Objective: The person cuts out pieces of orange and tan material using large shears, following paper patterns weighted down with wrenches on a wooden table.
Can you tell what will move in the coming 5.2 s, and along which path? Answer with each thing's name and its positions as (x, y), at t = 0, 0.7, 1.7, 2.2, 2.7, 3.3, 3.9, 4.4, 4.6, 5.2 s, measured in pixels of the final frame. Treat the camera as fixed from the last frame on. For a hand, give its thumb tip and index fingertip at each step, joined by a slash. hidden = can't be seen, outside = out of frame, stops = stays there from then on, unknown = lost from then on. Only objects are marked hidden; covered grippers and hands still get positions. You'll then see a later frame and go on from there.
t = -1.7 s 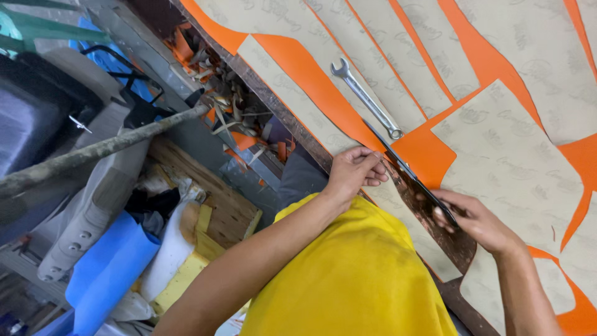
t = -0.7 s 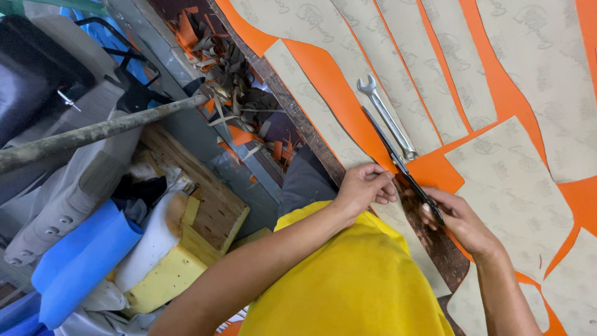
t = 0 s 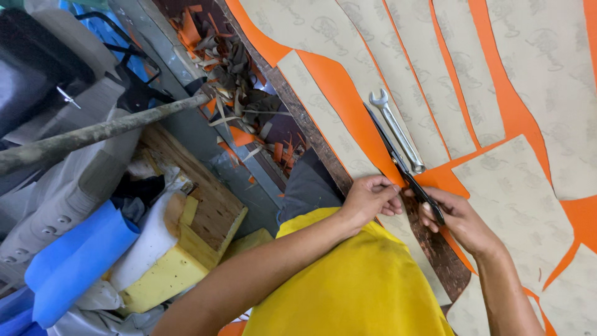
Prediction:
large black-handled shears: (405, 172) (392, 136) (422, 118) (432, 111) (444, 111) (426, 106) (394, 107) (361, 109) (358, 103) (336, 92)
long narrow tan strip with orange backing: (366, 172) (367, 167) (372, 169) (375, 175) (383, 185) (387, 188) (393, 187) (389, 185) stops
tapered orange offcut strip: (262, 45) (262, 45) (262, 45) (262, 45) (262, 45) (262, 45) (262, 45) (262, 45) (262, 45) (269, 30)
left hand: (396, 187)/(398, 192) (399, 182)/(399, 187) (402, 184)/(404, 191) (403, 193)/(403, 200) (411, 204)/(410, 212) (415, 211)/(416, 217) (411, 216)/(415, 218) (265, 71)/(269, 70) (275, 53)/(277, 57) (280, 49)/(284, 56)
right hand: (424, 207)/(410, 194) (414, 172)/(398, 165) (458, 146)/(439, 135) (475, 146)/(454, 130) (491, 139)/(471, 125) (480, 136)/(456, 120) (431, 136)/(411, 119) (385, 139)/(368, 130) (381, 137)/(366, 127) (351, 127)/(342, 117)

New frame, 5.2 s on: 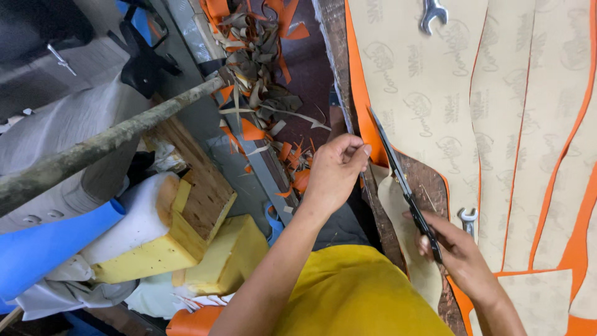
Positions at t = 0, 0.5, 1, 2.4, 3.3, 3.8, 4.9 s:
large black-handled shears: (406, 189) (392, 171) (382, 146) (369, 68) (365, 14) outside (487, 115)
tapered orange offcut strip: (369, 131) (367, 120) (364, 109) (347, 102) (340, 98) (337, 99) (261, 64)
left hand: (370, 147)/(369, 151) (364, 146)/(363, 149) (359, 145)/(357, 149) (341, 140)/(338, 144) (332, 139)/(329, 143) (330, 141)/(326, 146) (248, 58)/(246, 48)
right hand: (424, 240)/(410, 219) (402, 215)/(387, 201) (391, 188)/(378, 177) (383, 117)/(365, 103) (372, 59)/(357, 48) (368, 29)/(354, 23) (476, 161)/(461, 146)

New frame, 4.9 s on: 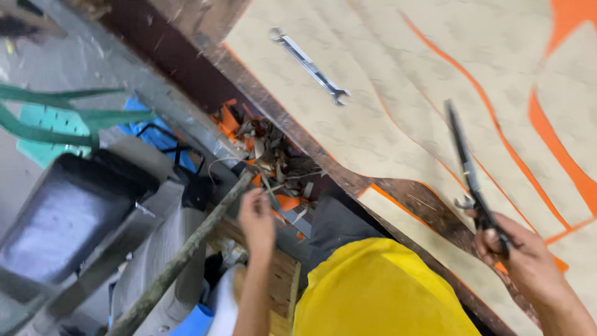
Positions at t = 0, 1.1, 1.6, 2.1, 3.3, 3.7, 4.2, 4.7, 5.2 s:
large black-handled shears: (473, 184) (468, 287) (442, 280) (416, 256) (467, 251) (477, 241) (479, 226) (478, 217) (478, 213)
left hand: (264, 199)/(261, 192) (445, 217)/(464, 206) (433, 221)/(454, 207) (422, 220)/(445, 208) (437, 220)/(456, 204) (432, 219)/(444, 200) (434, 219)/(443, 199) stops
right hand: (483, 229)/(466, 215) (494, 326)/(459, 311) (459, 320)/(428, 303) (406, 294)/(393, 273) (493, 287)/(483, 272) (506, 280)/(491, 258) (510, 265)/(497, 246) (505, 254)/(490, 240) (508, 247)/(490, 234)

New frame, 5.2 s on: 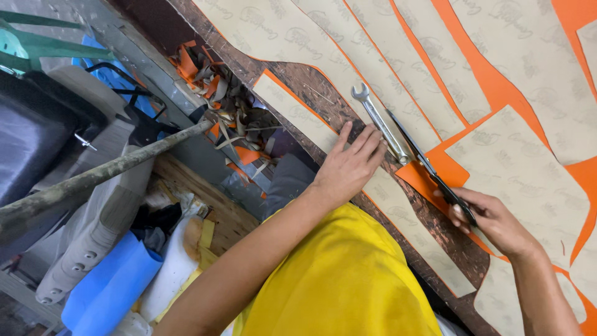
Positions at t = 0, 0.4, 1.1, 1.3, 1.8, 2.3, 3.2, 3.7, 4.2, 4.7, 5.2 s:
large black-handled shears: (430, 170) (431, 160) (425, 143) (419, 136) (420, 130) (409, 117) (385, 94) (378, 81) (374, 72) (364, 61) (355, 67)
left hand: (371, 165)/(380, 142) (373, 163)/(383, 140) (374, 160)/(384, 136) (375, 160)/(385, 136) (333, 83)/(321, 52) (327, 66)/(303, 40) (325, 68)/(296, 28) (328, 76)/(299, 33) (329, 75)/(301, 31) (330, 76)/(302, 32) (326, 70)/(304, 35)
right hand: (455, 207)/(441, 194) (460, 199)/(443, 185) (454, 179)/(439, 168) (447, 170)/(433, 160) (452, 169)/(435, 153) (438, 152)/(419, 141) (411, 128)/(395, 122) (404, 114)/(390, 107) (402, 104)/(388, 101) (393, 93)/(378, 85) (380, 101)/(369, 91)

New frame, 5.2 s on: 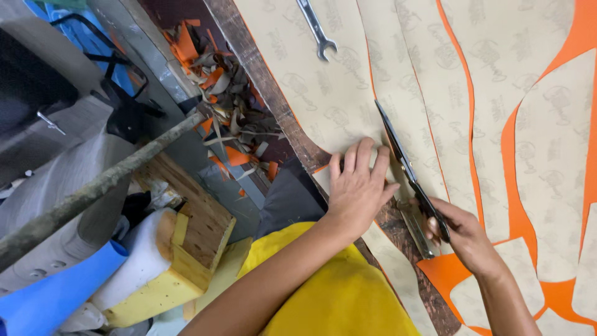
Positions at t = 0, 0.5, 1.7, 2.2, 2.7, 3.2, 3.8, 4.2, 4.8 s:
large black-handled shears: (410, 175) (401, 177) (377, 154) (379, 139) (382, 136) (382, 130) (384, 119) (382, 106) (371, 89)
left hand: (395, 187)/(385, 150) (353, 132)/(351, 91) (349, 141)/(345, 76) (348, 145)/(344, 79) (351, 145)/(346, 80) (351, 143)/(347, 79) (352, 139)/(345, 80) outside outside
right hand: (430, 222)/(417, 202) (408, 219)/(400, 203) (385, 200)/(370, 186) (388, 185)/(374, 171) (394, 178)/(377, 167) (393, 174)/(377, 162) (395, 156)/(383, 146) (392, 141)/(380, 137) (375, 124)/(368, 121)

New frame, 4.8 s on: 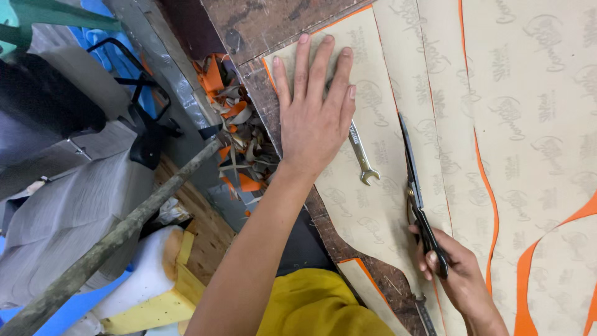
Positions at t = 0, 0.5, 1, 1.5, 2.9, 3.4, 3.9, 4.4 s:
large black-handled shears: (416, 203) (413, 183) (410, 156) (405, 137) (482, 162) (577, 247) (535, 298) (406, 286)
silver combination wrench: (357, 143) (357, 143) (357, 143) (357, 143) (357, 143) (364, 73) (511, 97) (587, 148)
left hand: (353, 91)/(347, 55) (350, 89)/(344, 51) (351, 87)/(346, 48) (349, 85)/(344, 44) (354, 89)/(344, 52) (353, 111)/(390, 98) (495, 99)/(529, 107) (576, 175)/(582, 183)
right hand: (424, 249)/(410, 232) (420, 231)/(408, 215) (421, 207)/(405, 193) (416, 189)/(397, 175) (487, 173)/(478, 153) (522, 284)/(546, 280) (483, 305)/(480, 297) (378, 293)/(377, 279)

